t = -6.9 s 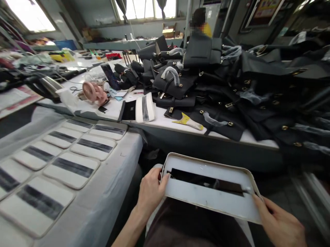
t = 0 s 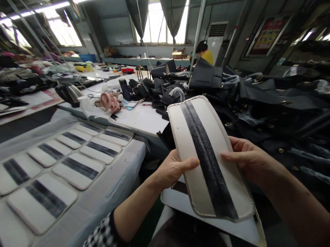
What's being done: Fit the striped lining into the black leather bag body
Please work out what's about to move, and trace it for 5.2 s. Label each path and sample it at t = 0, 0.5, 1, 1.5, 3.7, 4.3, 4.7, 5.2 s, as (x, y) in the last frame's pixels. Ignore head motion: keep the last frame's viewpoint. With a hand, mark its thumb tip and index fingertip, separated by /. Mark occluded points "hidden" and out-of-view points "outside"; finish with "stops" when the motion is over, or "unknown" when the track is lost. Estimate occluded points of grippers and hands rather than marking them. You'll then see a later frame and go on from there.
black leather bag body with white base: (206, 218) (206, 218) (188, 199) (188, 212) (177, 169) (203, 171) (211, 166) (218, 166)
cream lining panel with black stripe: (207, 158) (227, 174) (242, 188) (213, 193) (188, 184) (206, 188) (212, 188) (215, 190)
left hand: (197, 160)/(204, 153) (157, 164)/(163, 170) (170, 179)/(173, 183) (171, 179)/(175, 182) (161, 177)/(170, 178) (163, 174)/(175, 180) (169, 177)/(168, 172) (167, 174)/(166, 180)

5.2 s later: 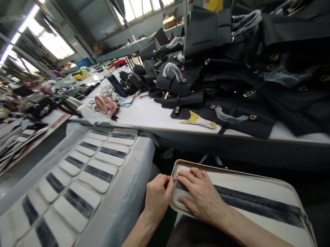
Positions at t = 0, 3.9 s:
black leather bag body with white base: (237, 182) (221, 183)
cream lining panel with black stripe: (237, 200) (220, 203)
right hand: (181, 197)/(176, 181) (188, 185)/(185, 185)

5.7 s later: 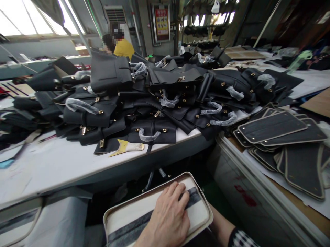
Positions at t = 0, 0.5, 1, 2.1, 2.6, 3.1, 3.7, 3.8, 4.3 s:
cream lining panel with black stripe: (155, 216) (155, 217) (152, 217) (150, 215) (149, 215) (148, 216) (148, 216) (147, 216) (146, 223)
left hand: (184, 212)/(192, 197) (197, 215)/(196, 193) (196, 214)/(194, 193) (198, 216)/(198, 193) (197, 219)/(197, 195) (195, 214)/(200, 192) (194, 217)/(197, 191) (193, 214)/(195, 190) (186, 217)/(189, 199)

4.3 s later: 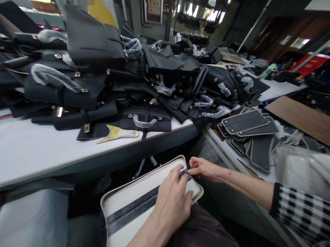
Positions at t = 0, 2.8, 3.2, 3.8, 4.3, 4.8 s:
black leather bag body with white base: (147, 178) (149, 180) (149, 177) (150, 171) stops
cream lining panel with black stripe: (148, 201) (176, 176) (174, 177) (159, 193) (159, 197) (159, 197)
left hand: (187, 191)/(189, 177) (172, 178)/(172, 160) (173, 179)/(172, 161) (173, 183)/(176, 165) (147, 178)/(146, 173) (145, 178)/(149, 172)
right hand: (188, 173)/(191, 168) (148, 169)/(151, 169) (148, 169)/(150, 168) (145, 151)/(150, 164) (143, 158)/(149, 168) (142, 160)/(150, 169)

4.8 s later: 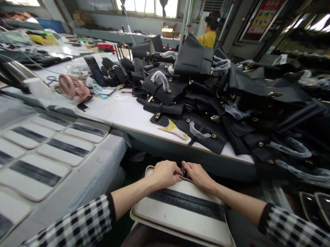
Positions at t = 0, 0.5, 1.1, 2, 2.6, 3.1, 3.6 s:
black leather bag body with white base: (183, 175) (179, 175) (173, 176) (166, 173) (160, 170) (145, 173) (175, 171)
cream lining panel with black stripe: (183, 204) (182, 207) (179, 207) (177, 206) (169, 203) (144, 178) (182, 207)
left hand: (180, 177)/(184, 175) (177, 179)/(176, 176) (166, 178)/(167, 175) (155, 178)/(158, 173) (147, 176)/(151, 171) (146, 179)/(150, 173) (157, 174)/(156, 171)
right hand: (183, 161)/(184, 174) (179, 174)/(179, 181) (174, 177)/(170, 179) (163, 173)/(163, 181) (153, 171)/(148, 172) unknown

